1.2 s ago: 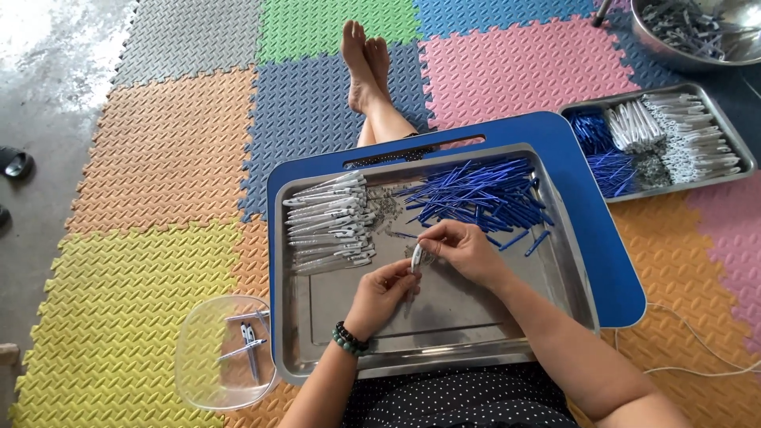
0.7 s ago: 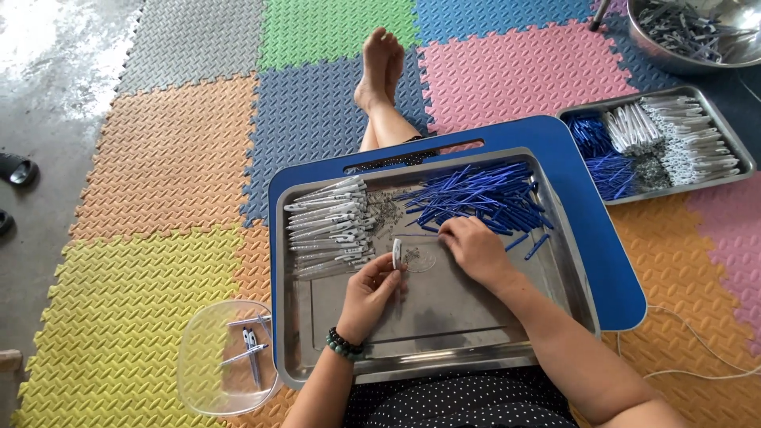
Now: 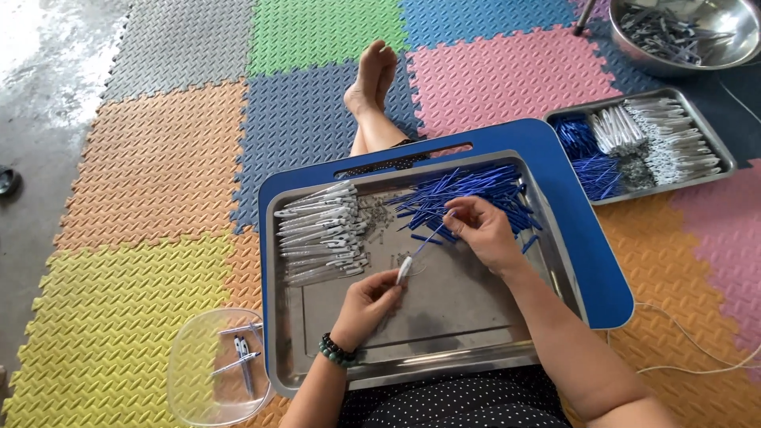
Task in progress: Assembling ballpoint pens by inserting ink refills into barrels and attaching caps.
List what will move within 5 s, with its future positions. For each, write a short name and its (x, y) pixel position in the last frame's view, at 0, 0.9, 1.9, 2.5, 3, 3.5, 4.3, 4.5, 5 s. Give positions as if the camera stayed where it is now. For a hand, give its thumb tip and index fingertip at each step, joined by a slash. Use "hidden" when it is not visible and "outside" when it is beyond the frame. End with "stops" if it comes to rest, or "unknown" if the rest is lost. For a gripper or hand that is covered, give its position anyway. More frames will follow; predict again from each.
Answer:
white pen barrel: (403, 272) (409, 271) (413, 273) (414, 274) hidden hidden (220, 361) stops
blue pen cap: hidden (428, 236) (421, 252) hidden hidden hidden hidden hidden hidden
white pen barrel: hidden hidden hidden hidden hidden hidden hidden (332, 267) (418, 254)
left hand: (399, 290)/(404, 274) (406, 290)/(409, 268) (408, 288)/(409, 271) (409, 288)/(412, 274) (339, 279)/(340, 260) (219, 327)/(205, 314) (330, 277)/(330, 270) (330, 281)/(327, 274) (424, 279)/(420, 260)
right hand: (445, 222)/(448, 209) (428, 238)/(428, 216) (424, 244)/(424, 242) (420, 251)/(422, 251) (421, 246)/(419, 244) (416, 257)/(410, 255) (430, 238)/(421, 233) (432, 238)/(425, 232) (441, 224)/(443, 214)

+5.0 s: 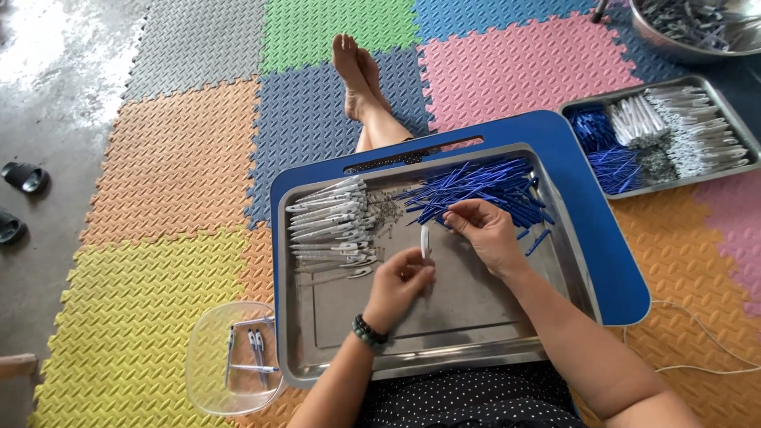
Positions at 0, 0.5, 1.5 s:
left hand: (430, 274)/(427, 255) (432, 283)/(428, 263) (419, 274)/(413, 248)
right hand: (448, 219)/(450, 209) (436, 233)/(437, 226) (490, 197)/(490, 192)

